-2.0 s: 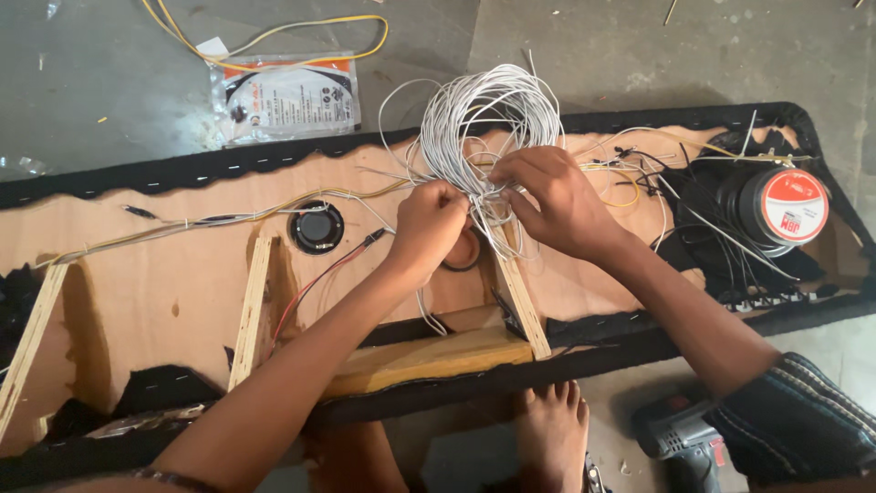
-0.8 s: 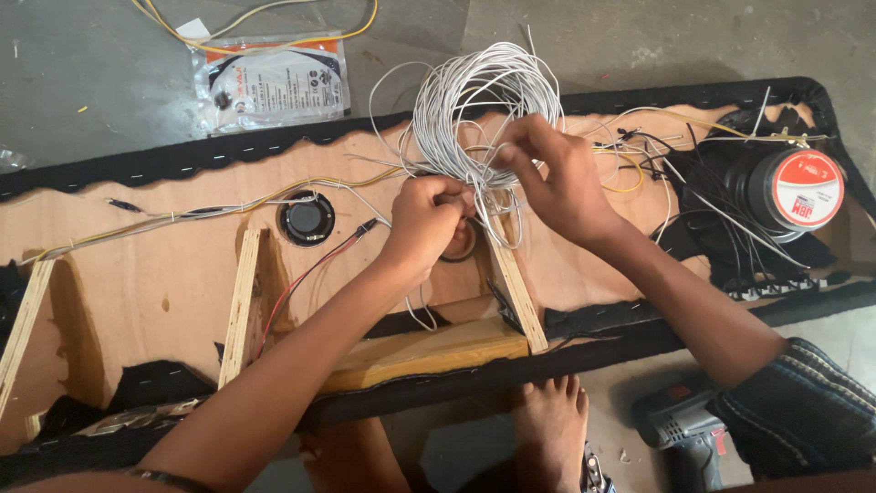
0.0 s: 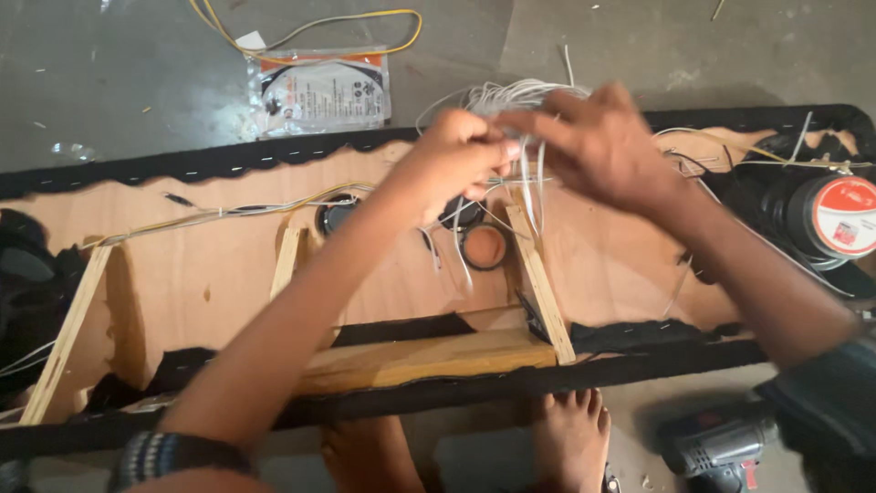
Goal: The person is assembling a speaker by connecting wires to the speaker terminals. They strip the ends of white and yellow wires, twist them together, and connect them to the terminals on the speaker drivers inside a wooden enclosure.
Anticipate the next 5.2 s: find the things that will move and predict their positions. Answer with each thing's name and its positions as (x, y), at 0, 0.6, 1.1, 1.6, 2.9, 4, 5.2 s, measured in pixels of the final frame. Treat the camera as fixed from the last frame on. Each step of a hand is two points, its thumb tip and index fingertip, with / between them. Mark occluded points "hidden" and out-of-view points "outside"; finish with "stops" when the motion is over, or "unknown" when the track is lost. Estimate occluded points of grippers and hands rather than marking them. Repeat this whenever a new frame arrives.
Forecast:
coil of white wire: (523, 110) (837, 196) (825, 180) (750, 37) (728, 116) (673, 211) (553, 252)
left hand: (516, 145)/(514, 152) (577, 165)/(578, 160) (566, 159)/(561, 158) (465, 177)/(469, 166) (673, 154)/(654, 128) (614, 232)/(628, 196) (531, 282)/(523, 273)
right hand: (528, 150)/(495, 116) (768, 159)/(778, 151) (738, 207)/(752, 161) (548, 403)/(558, 374) (749, 160)/(795, 97) (646, 238)/(705, 195) (561, 271)/(551, 252)

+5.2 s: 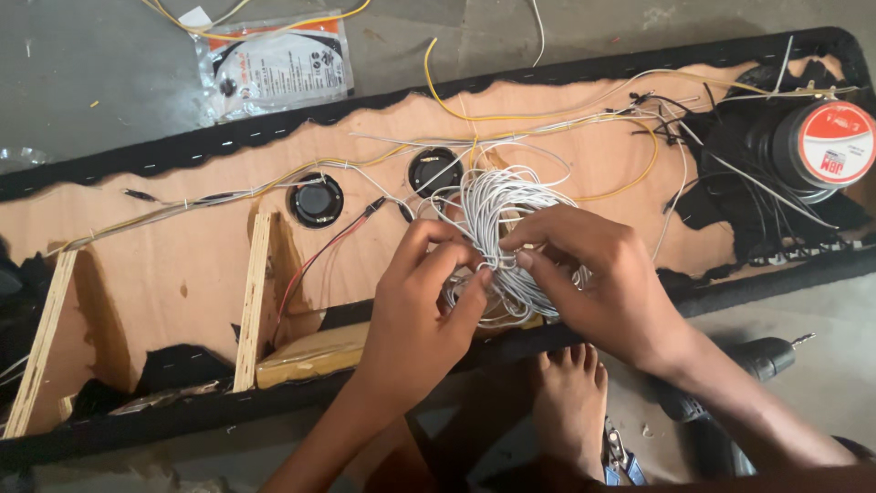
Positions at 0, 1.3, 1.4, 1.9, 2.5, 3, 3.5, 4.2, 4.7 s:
coil of white wire: (513, 240) (655, 240) (653, 235) (513, 227) (366, 172) (245, 117) stops
left hand: (489, 274)/(480, 265) (502, 211)/(512, 187) (500, 206)/(490, 191) (463, 194)/(457, 191) (418, 181)/(401, 172) (228, 71)/(225, 53) (21, 53)/(10, 53) outside outside
right hand: (522, 259)/(511, 240) (545, 201)/(562, 196) (532, 204)/(544, 201) (514, 199)/(516, 193) (474, 132)/(482, 120) (507, 26)/outside outside outside outside

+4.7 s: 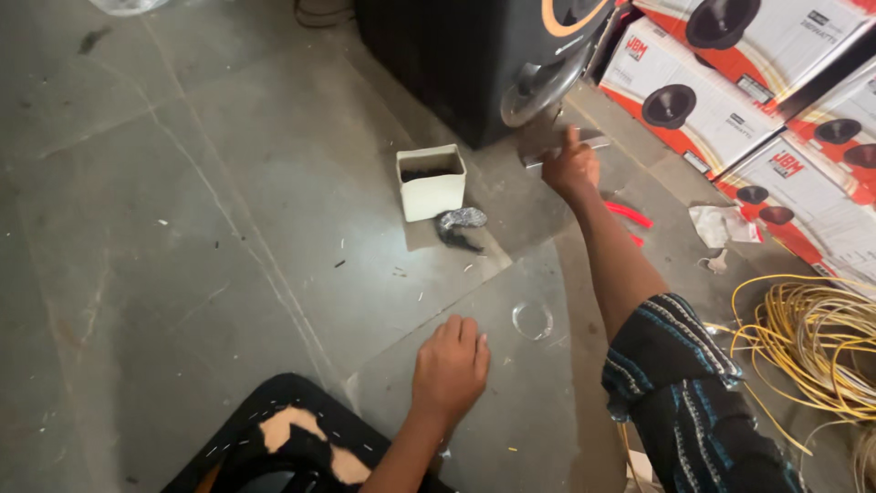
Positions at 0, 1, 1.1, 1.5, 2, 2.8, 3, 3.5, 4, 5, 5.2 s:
metal utility knife: (565, 151) outside outside hidden hidden hidden hidden outside outside outside outside
left hand: (486, 336)/(473, 336) (444, 293)/(441, 290) (455, 311)/(452, 311) outside outside outside outside outside outside outside outside

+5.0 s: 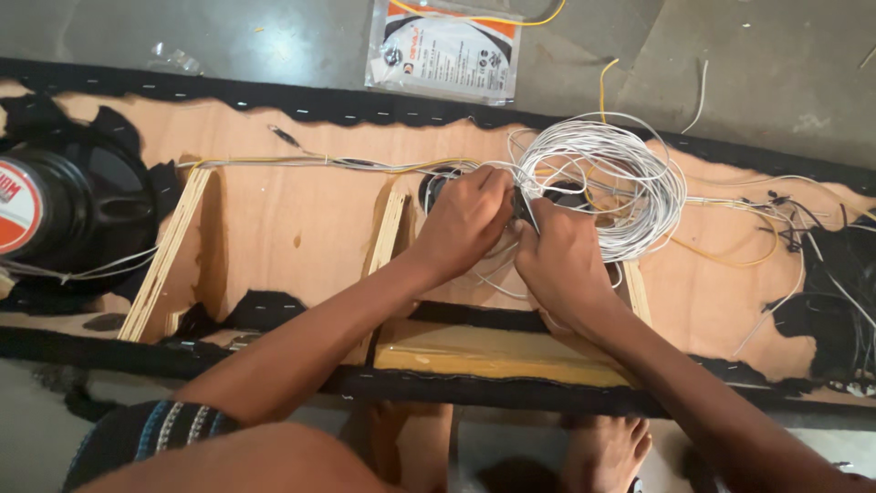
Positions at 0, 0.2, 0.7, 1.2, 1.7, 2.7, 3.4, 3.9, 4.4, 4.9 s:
metal utility knife: (528, 219) (529, 219) (523, 214) (518, 203) (520, 212) (536, 223) (522, 208) (513, 201) stops

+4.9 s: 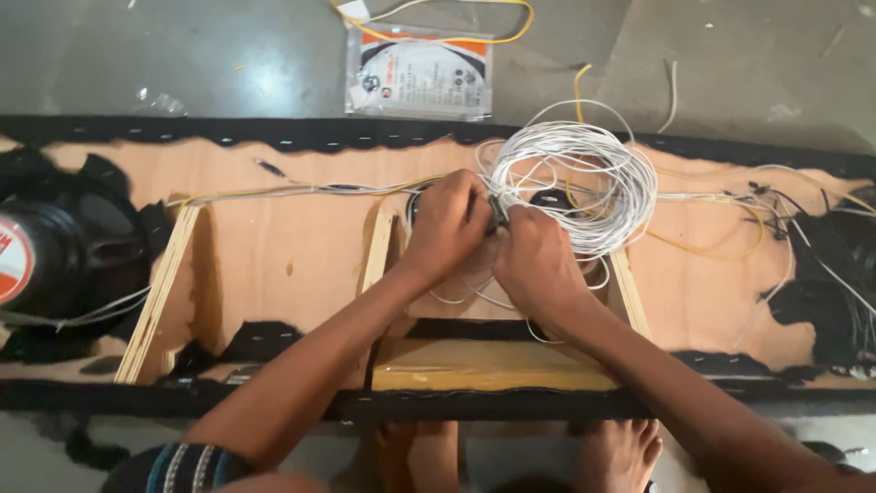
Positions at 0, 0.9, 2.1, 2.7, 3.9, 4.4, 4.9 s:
coil of white wire: (574, 189) (572, 188) (563, 185) (559, 189) outside outside outside
metal utility knife: (498, 214) (499, 215) (738, 110) (664, 83) (720, 104) stops
left hand: (486, 195)/(478, 192) (489, 197)/(479, 191) outside (488, 187)/(485, 177) (595, 187)/(585, 196) (655, 42)/(610, 92) outside
right hand: (501, 229)/(506, 225) (504, 228)/(509, 216) (715, 123)/(724, 105) (670, 98)/(679, 56) outside outside (865, 215)/outside

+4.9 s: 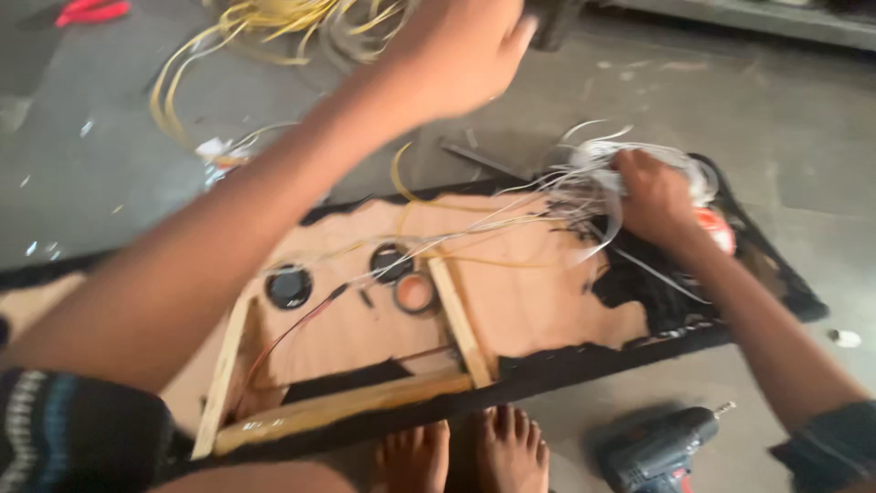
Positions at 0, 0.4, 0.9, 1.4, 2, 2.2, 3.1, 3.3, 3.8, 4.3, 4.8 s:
coil of white wire: (641, 181) (620, 166) (610, 165) (576, 171) (567, 174) (566, 175) (572, 179) (565, 201) (557, 197) (575, 207) (560, 208)
metal utility knife: (490, 164) (490, 164) (490, 164) (490, 164) (490, 164) (490, 164) (490, 164) (490, 164) (490, 164) (458, 142) (653, 274)
left hand: (539, 17)/(510, 18) (524, 188)/(525, 182) (533, 183)/(531, 192) (494, 181)/(490, 179) (523, 189)/(532, 195) (532, 193)/(541, 192) (599, 204)/(613, 173) (597, 215)/(604, 207) (586, 223)/(593, 218) (596, 260)/(606, 251) (569, 246)/(569, 239)
right hand: (600, 189)/(610, 158) (576, 179)/(577, 145) (573, 169)/(564, 150) (544, 187)/(553, 160) (538, 196)/(545, 181) (550, 198)/(558, 183) (641, 204)/(630, 190) (641, 203)/(639, 197) (622, 211)/(622, 205) (456, 145)/(454, 119) (635, 239)/(630, 211)

